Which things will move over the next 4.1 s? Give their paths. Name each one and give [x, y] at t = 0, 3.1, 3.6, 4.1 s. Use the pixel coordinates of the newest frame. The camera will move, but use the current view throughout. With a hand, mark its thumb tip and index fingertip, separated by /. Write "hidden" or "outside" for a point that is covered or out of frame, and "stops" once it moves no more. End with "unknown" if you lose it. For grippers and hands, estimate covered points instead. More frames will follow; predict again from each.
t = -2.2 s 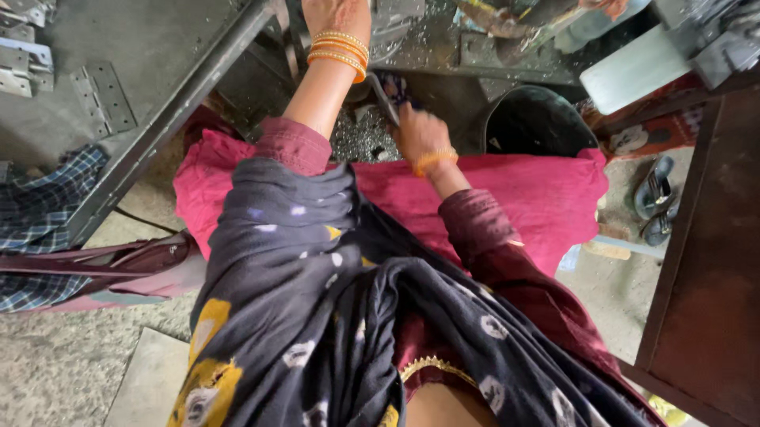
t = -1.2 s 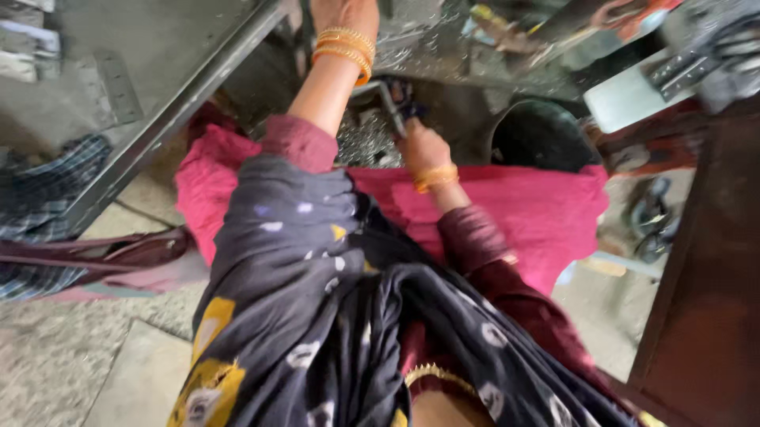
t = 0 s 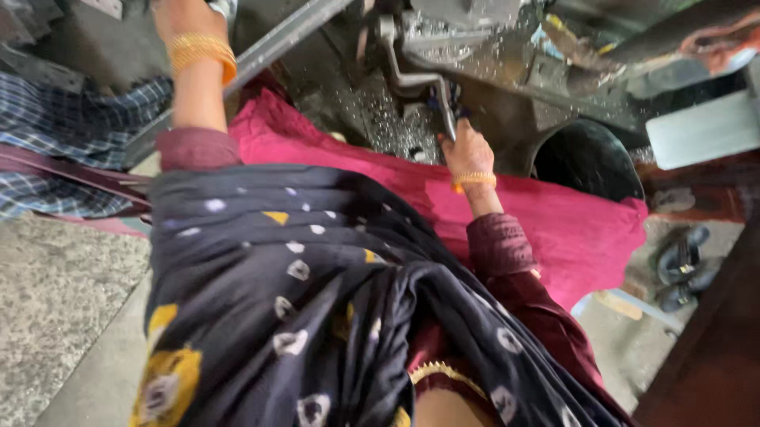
bent metal lever handle: [444, 101] [441, 100] [448, 86] [448, 95]
right hand: [439, 135]/[457, 131] [434, 137]/[454, 135] [463, 111]/[470, 107] [459, 109]/[467, 111]

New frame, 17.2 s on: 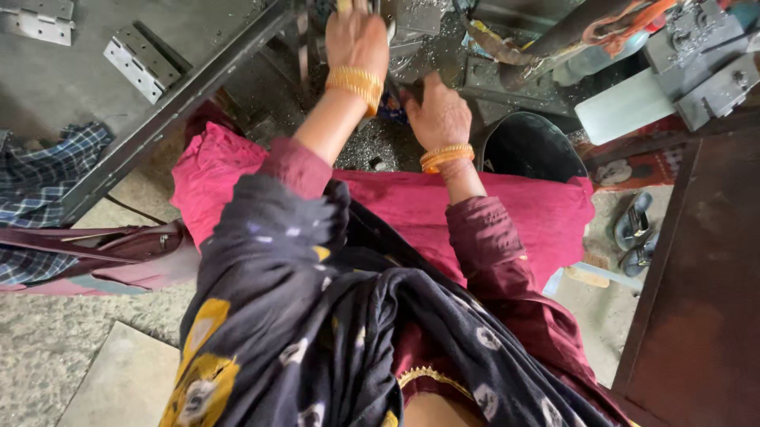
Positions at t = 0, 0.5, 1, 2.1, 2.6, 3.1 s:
bent metal lever handle: [395, 93] [398, 106] [396, 95] [397, 109] [391, 106] [386, 105]
right hand: [407, 93]/[427, 89] [397, 129]/[417, 123] [404, 123]/[421, 115] [395, 132]/[411, 130] [397, 136]/[412, 132] [396, 134]/[414, 122]

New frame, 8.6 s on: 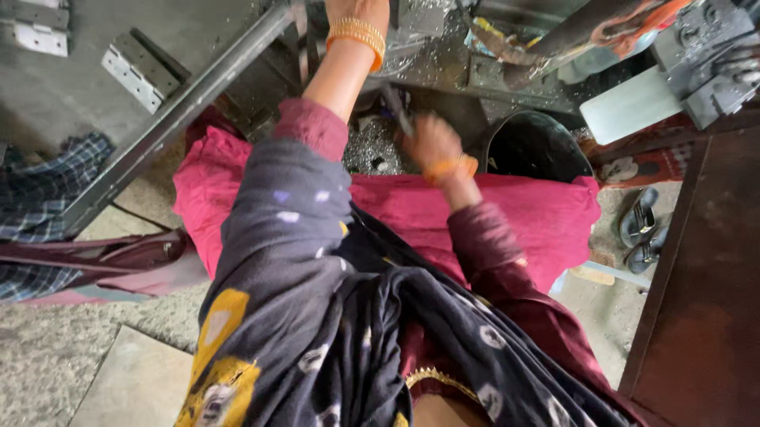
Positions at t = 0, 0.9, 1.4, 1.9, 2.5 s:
right hand: [401, 129]/[419, 128] [411, 123]/[423, 116] [407, 126]/[422, 112] [408, 126]/[422, 114] [405, 133]/[420, 120]

